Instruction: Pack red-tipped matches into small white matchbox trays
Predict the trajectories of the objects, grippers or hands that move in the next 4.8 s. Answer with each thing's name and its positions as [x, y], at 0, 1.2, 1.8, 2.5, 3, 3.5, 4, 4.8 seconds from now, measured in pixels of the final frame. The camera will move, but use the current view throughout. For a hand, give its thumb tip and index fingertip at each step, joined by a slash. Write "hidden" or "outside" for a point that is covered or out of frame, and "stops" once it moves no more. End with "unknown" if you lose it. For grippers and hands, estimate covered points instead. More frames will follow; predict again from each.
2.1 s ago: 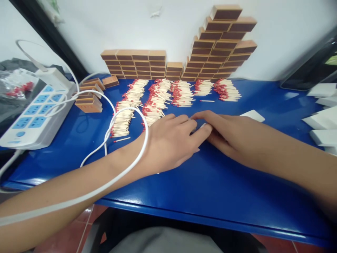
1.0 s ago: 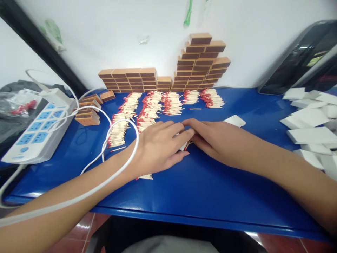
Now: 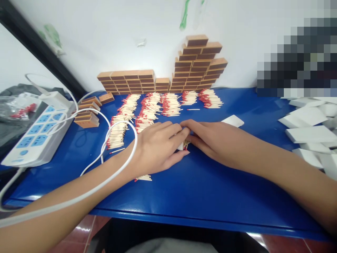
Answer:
small white matchbox tray: [181, 144] [181, 135] [181, 135] [180, 135] stops
left hand: [187, 149]/[187, 133] [184, 156]/[187, 137] [183, 157]/[189, 136] [181, 159]/[189, 135] [180, 158]/[189, 136] [179, 159]/[189, 135] [180, 159]/[189, 139] [182, 156]/[190, 138]

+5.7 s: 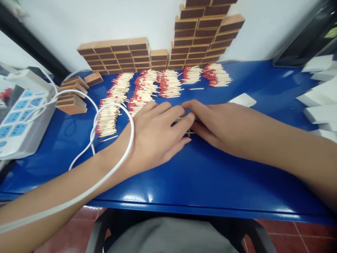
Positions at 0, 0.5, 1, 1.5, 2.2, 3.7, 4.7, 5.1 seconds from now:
small white matchbox tray: [178, 122] hidden hidden hidden hidden [183, 119] stops
left hand: [185, 135]/[189, 120] [185, 135]/[188, 121] [187, 136]/[189, 120] [187, 136]/[190, 121] [182, 139]/[193, 123] [186, 144]/[193, 127] [187, 141]/[191, 121] [189, 134]/[189, 125]
right hand: [188, 124]/[182, 117] [189, 124]/[183, 117] [190, 124]/[183, 116] [190, 126]/[184, 117] [191, 127]/[183, 118] [194, 128]/[185, 110] [197, 129]/[188, 115] [192, 125]/[185, 113]

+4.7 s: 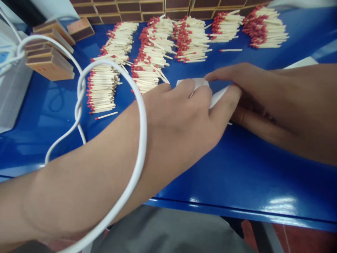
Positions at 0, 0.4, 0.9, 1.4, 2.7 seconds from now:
small white matchbox tray: [206, 93] [210, 93] [210, 96] [210, 95] [194, 81]
left hand: [216, 126]/[222, 96] [218, 116]/[217, 103] [209, 95]/[207, 96] [215, 96]/[210, 92] [200, 74]/[201, 69]
right hand: [225, 110]/[213, 89] [222, 103]/[209, 85] [212, 104]/[208, 88] [215, 100]/[208, 88] [235, 96]/[211, 99]

